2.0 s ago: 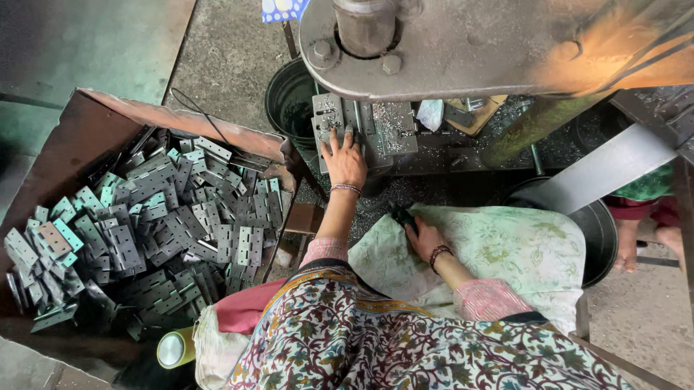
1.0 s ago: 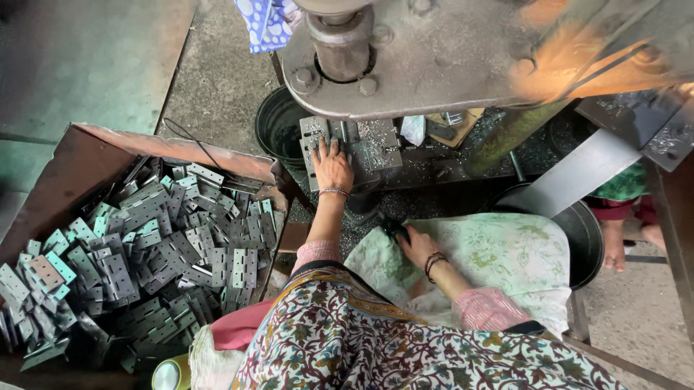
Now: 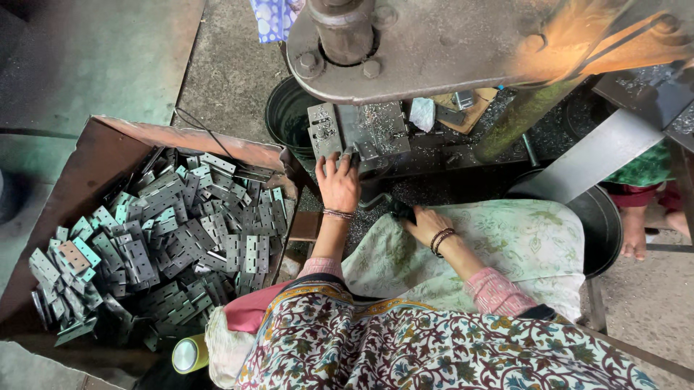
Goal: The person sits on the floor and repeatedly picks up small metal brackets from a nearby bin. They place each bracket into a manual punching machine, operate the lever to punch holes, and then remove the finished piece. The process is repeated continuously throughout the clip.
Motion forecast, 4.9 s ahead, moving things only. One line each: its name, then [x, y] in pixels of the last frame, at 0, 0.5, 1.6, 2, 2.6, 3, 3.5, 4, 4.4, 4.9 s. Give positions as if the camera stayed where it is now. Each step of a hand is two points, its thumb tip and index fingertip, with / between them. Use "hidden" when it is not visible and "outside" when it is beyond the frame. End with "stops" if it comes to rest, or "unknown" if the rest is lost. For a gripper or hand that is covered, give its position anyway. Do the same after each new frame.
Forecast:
steel butt hinge: [354, 158] [381, 145] [356, 138] [355, 135] [355, 127] [356, 126] [355, 122] [354, 120] [347, 125] [347, 125]
machine lever with dark wrapped handle: [402, 211] [414, 223] [404, 219] [405, 217] [402, 218] [403, 222] [403, 218] [403, 222] stops
left hand: [355, 170]/[352, 163] [357, 160]/[355, 148] [363, 166]/[360, 164] [361, 161]/[357, 159] [358, 154]/[354, 150] [356, 151]/[354, 144] [359, 148]/[354, 149] [359, 143]/[352, 143] [298, 182]/[284, 176] [258, 247]/[251, 248]
right hand: [404, 218]/[417, 207] [400, 154]/[406, 143] [408, 226]/[416, 216] [409, 224]/[417, 215] [408, 227]/[416, 217] [409, 232]/[418, 220] [408, 227]/[418, 223] [409, 232]/[416, 220] stops

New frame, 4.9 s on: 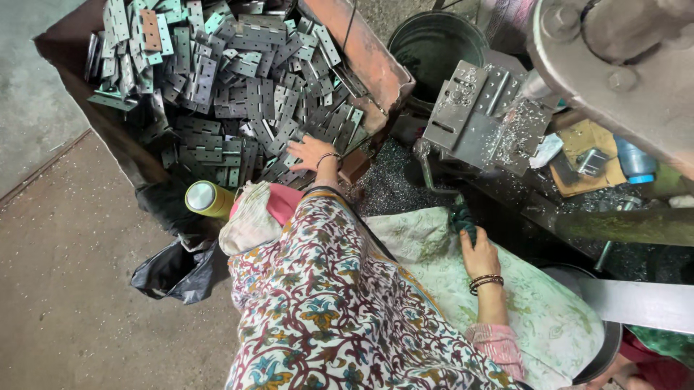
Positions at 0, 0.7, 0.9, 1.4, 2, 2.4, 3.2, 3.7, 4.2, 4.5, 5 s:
steel butt hinge: hidden hidden [298, 103] [308, 114] [433, 120] [487, 128] [492, 108] [496, 106] stops
left hand: [315, 142]/[308, 139] [308, 123]/[298, 114] [303, 114]/[298, 111] [324, 122]/[305, 110] [434, 108]/[427, 91] [488, 173]/[495, 141] [477, 139]/[467, 139] [477, 140]/[470, 136] [472, 141]/[469, 136] [473, 135]/[472, 131] [478, 127]/[476, 122]

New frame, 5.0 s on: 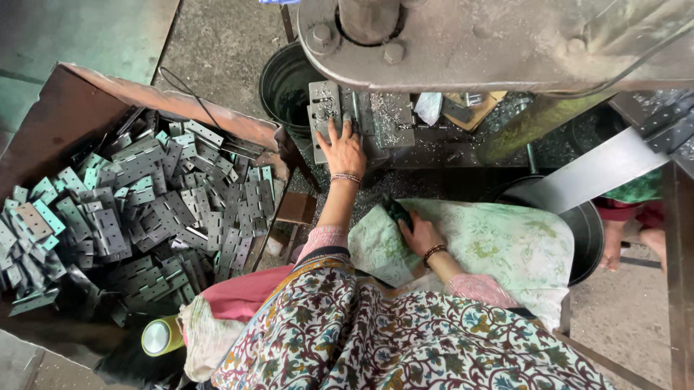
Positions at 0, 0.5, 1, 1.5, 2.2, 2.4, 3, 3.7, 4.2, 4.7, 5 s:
steel butt hinge: [356, 112] [355, 110] [354, 107] [355, 98] [357, 109] [356, 105] [356, 131] [350, 141] [383, 127] [361, 137] [355, 127]
left hand: [356, 139]/[354, 135] [354, 141]/[353, 138] [351, 136]/[350, 131] [356, 132]/[350, 130] [357, 129]/[350, 127] [357, 127]/[349, 124] [357, 163]/[353, 158] [352, 157]/[350, 147] [356, 146]/[354, 136] [364, 166]/[355, 157] [359, 153]/[356, 151]
right hand: [400, 217]/[410, 212] [399, 219]/[408, 211] [400, 217]/[411, 214] [400, 220]/[407, 209] [399, 225]/[405, 213] [400, 223]/[407, 217] [399, 210]/[411, 208] [399, 208]/[411, 205] [404, 138]/[409, 130] [379, 178]/[373, 157] [399, 218]/[410, 202]

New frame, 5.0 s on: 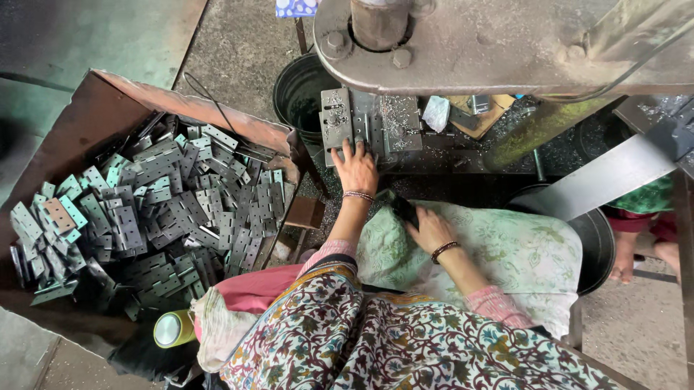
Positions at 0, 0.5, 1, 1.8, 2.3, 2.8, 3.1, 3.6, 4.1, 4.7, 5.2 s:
steel butt hinge: [367, 132] [367, 133] [370, 133] [368, 119] [367, 118] [369, 113] [367, 110] stops
left hand: [370, 158]/[366, 156] [368, 158]/[365, 154] [369, 156]/[367, 154] [366, 147]/[365, 143] [367, 146]/[365, 144] [364, 144]/[363, 138] [364, 136]/[362, 132] [365, 143]/[361, 140] [367, 133]/[363, 131] [290, 176]/[277, 173] [268, 211]/[265, 208]

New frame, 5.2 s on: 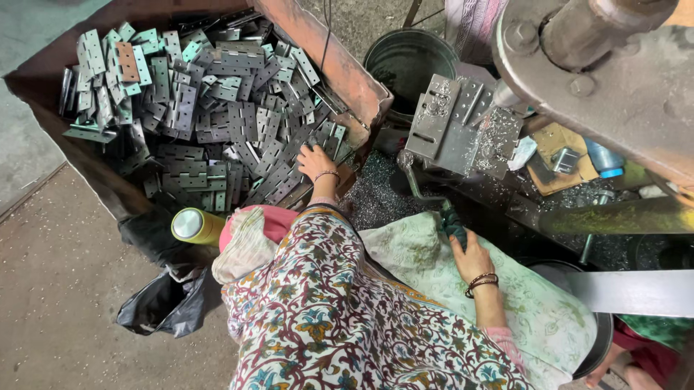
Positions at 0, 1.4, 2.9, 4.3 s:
steel butt hinge: [314, 146] [461, 142] [471, 117] [471, 111]
left hand: [319, 153]/[316, 150] [461, 174]/[457, 159] [459, 147]/[449, 145] [452, 133]/[452, 129]
right hand: [452, 238]/[465, 231] [452, 234]/[464, 233] [448, 235]/[458, 233] [442, 237]/[450, 235]

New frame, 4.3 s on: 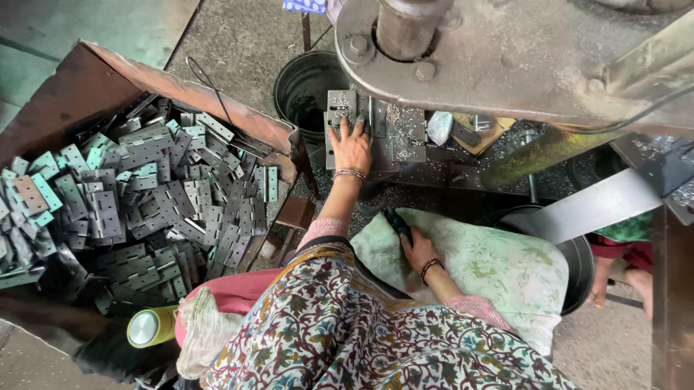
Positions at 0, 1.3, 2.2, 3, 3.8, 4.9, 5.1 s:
steel butt hinge: [371, 117] [371, 147] [399, 161] [364, 137] [368, 128] [371, 122] [367, 114]
machine lever with dark wrapped handle: [398, 224] [399, 214] [412, 233] [394, 216] [397, 221] [399, 228] [396, 221]
left hand: [364, 142]/[364, 138] [363, 174]/[359, 172] [373, 164]/[372, 154] [365, 164]/[361, 160] [366, 155]/[362, 152] [367, 145]/[362, 144] [369, 148]/[362, 146]
right hand: [402, 235]/[409, 229] [403, 221]/[414, 221] [418, 169]/[425, 162] [399, 231]/[408, 209] [401, 232]/[411, 228] stops

